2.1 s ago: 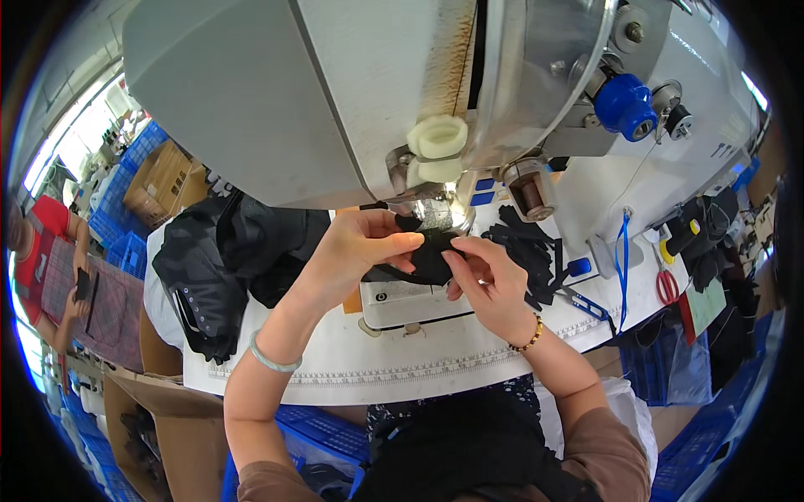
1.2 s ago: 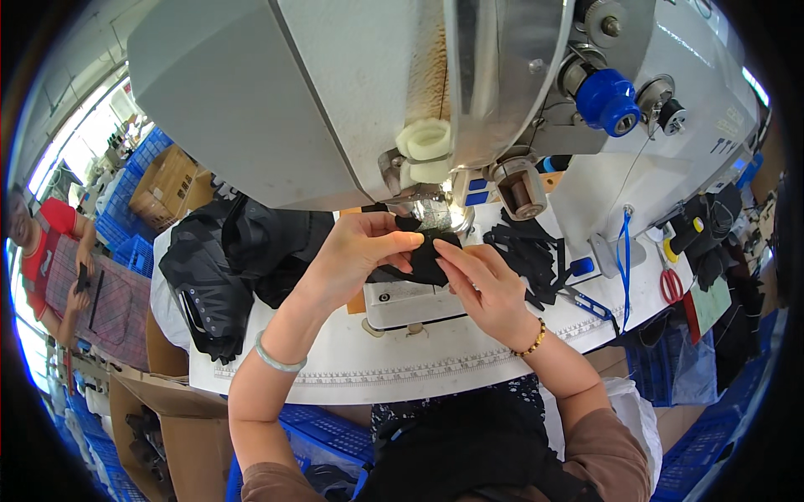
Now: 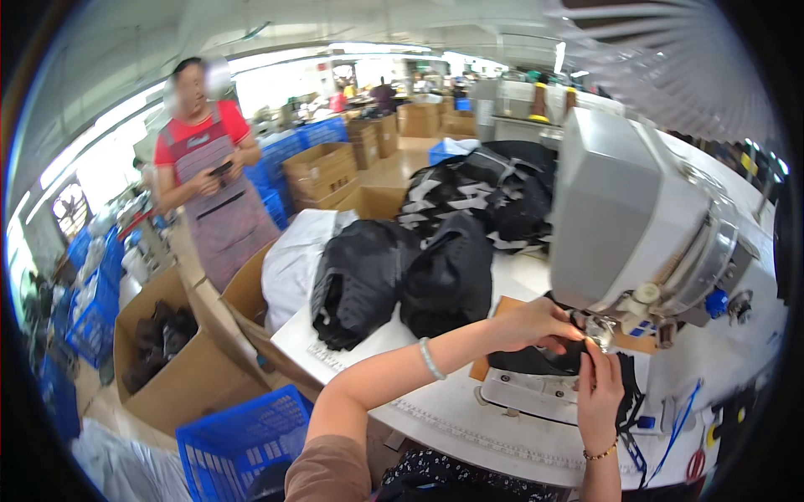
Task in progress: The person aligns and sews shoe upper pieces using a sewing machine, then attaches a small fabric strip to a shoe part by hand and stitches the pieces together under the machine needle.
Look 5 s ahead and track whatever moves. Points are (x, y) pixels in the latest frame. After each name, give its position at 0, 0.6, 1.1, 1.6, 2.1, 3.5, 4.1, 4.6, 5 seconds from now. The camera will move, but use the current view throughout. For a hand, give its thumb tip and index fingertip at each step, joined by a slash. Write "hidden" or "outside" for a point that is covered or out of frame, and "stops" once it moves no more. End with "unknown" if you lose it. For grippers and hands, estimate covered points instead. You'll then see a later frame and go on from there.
left hand: (579, 334)/(579, 332) (582, 328)/(581, 327) (580, 327)/(578, 328) (581, 326)/(578, 329) (582, 333)/(579, 331) (569, 324)/(567, 327) (568, 324)/(568, 328) (566, 322)/(566, 327) (562, 318)/(564, 323)
right hand: (585, 364)/(590, 345) (593, 355)/(594, 338) (591, 354)/(592, 336) (590, 352)/(591, 335) (591, 359)/(593, 344) (586, 360)/(597, 363) stops

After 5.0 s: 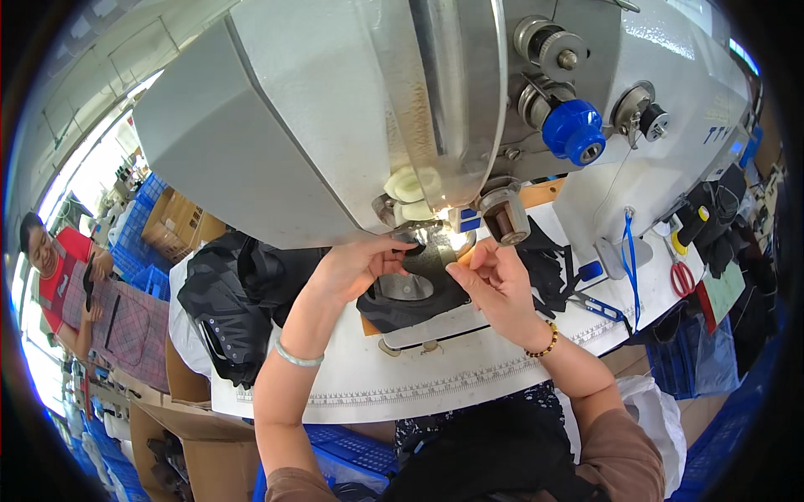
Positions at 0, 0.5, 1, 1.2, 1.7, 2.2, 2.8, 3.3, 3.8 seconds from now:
black shoe upper: (420, 285) (415, 291) (416, 297) (405, 301) (304, 392) (236, 421) (272, 408) (258, 386) (256, 389)
left hand: (401, 239)/(410, 242) (400, 236)/(410, 231) (413, 229)/(418, 230) (409, 246)/(410, 247) (320, 395)/(314, 362) (278, 417)/(285, 402) (323, 394)/(311, 371) (294, 369)/(292, 349) (280, 372)/(283, 357)
right hand: (456, 273)/(476, 267) (460, 266)/(478, 259) (472, 256)/(487, 251) (453, 278)/(473, 270) (339, 389)/(335, 361) (272, 413)/(275, 393) (307, 384)/(305, 370) (281, 347)/(279, 334) (330, 379)/(303, 394)

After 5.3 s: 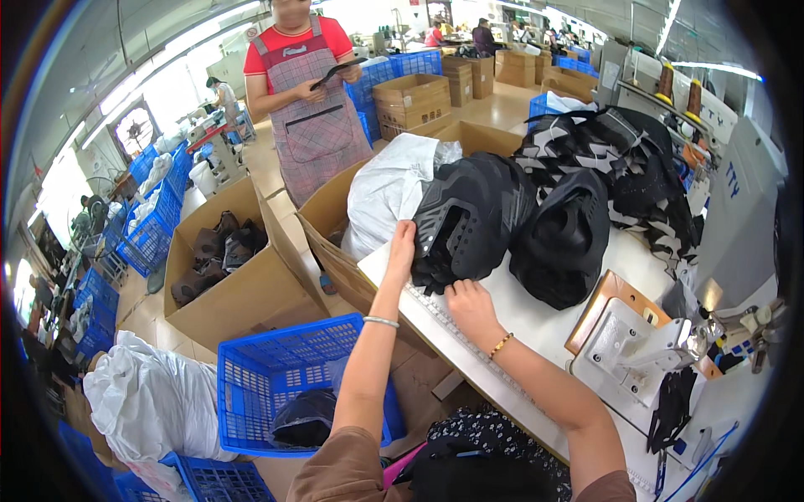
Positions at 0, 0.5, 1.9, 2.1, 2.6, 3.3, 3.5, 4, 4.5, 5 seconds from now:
left hand: (412, 227)/(416, 227) (412, 219)/(420, 220) (401, 457)/(396, 460) (406, 451)/(401, 457) (409, 453)/(405, 456) (404, 421)/(399, 422) (398, 421)/(393, 420) (486, 427)/(493, 412) (525, 431)/(509, 439) (543, 457)/(532, 456)
right hand: (455, 303)/(454, 296) (453, 300)/(449, 293) (447, 298)/(445, 295) (456, 297)/(454, 294) (460, 275)/(429, 240) (411, 337)/(390, 303) (435, 376)/(423, 363) (503, 463)/(506, 466) (505, 464)/(501, 459) (505, 455)/(506, 444)

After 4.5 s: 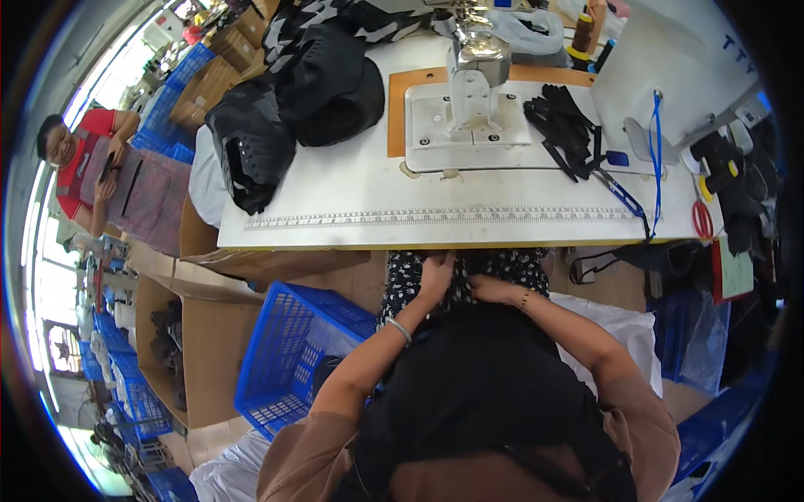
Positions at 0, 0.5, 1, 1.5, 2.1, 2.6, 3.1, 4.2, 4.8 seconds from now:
left hand: (451, 253)/(447, 271) (493, 262)/(487, 268) (466, 273)/(464, 268) (422, 268)/(425, 254) (429, 261)/(428, 249) (430, 262)/(428, 244) (419, 262)/(422, 252) (424, 270)/(425, 261) (425, 277)/(427, 269)
right hand: (471, 293)/(467, 291) (468, 286)/(464, 276) (462, 283)/(460, 283) (484, 264)/(481, 259) (474, 263)/(470, 253) (470, 260)/(468, 250) (386, 270)/(386, 266) (375, 275)/(383, 274) (378, 276)/(384, 274)

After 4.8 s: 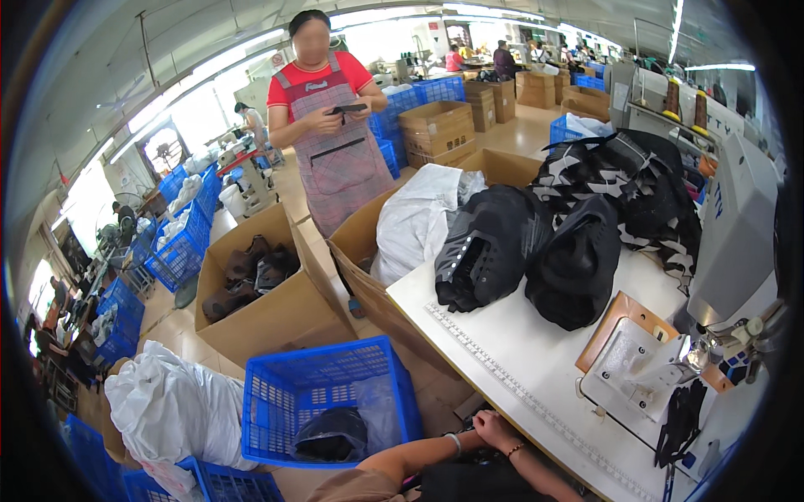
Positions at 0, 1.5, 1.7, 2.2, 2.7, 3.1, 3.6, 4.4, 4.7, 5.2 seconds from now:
left hand: (502, 445)/(508, 440) (421, 438)/(412, 432) (438, 423)/(422, 416) (452, 420)/(445, 414) (435, 455)/(434, 456) (426, 469)/(428, 460) (425, 460)/(422, 461) (422, 442)/(417, 445) (430, 382)/(436, 395) (594, 280)/(586, 267)
right hand: (475, 418)/(480, 420) (499, 401)/(500, 405) (503, 401)/(506, 402) (494, 402)/(500, 392) (503, 402)/(506, 401) (495, 408)/(498, 406) (492, 418)/(492, 415) (479, 423)/(479, 413) (462, 466)/(458, 455) (552, 461)/(544, 454)

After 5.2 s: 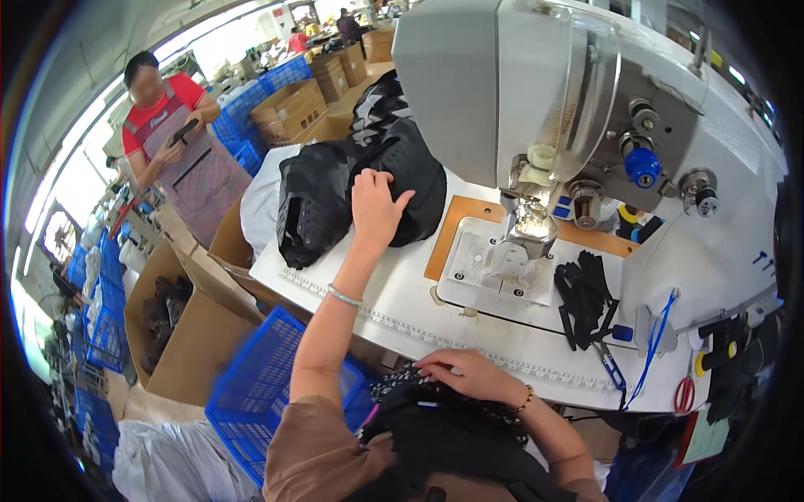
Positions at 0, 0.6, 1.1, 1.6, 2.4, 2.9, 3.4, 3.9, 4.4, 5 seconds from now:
black shoe upper: (404, 178) (362, 144) (403, 248) (418, 306) (501, 248) (505, 242) stops
small black fabric strip: hidden hidden hidden hidden hidden hidden hidden (571, 319) (544, 320) (495, 326)
left hand: (405, 191)/(391, 183) (341, 189)/(330, 196) (415, 294)/(404, 274) (436, 308)/(428, 306) (524, 205)/(526, 198) (517, 204)/(518, 203) (488, 272)/(487, 269) (491, 281)/(488, 278) (518, 231)/(516, 234) (521, 239)/(518, 231)
right hand: (432, 373)/(422, 368) (424, 290)/(420, 275) (426, 295)/(423, 293) (454, 324)/(457, 334) (533, 245)/(524, 250) (523, 248)/(532, 265) (533, 309)/(546, 300) (571, 335)/(577, 326) (553, 329)/(556, 324) (514, 319)/(521, 309)

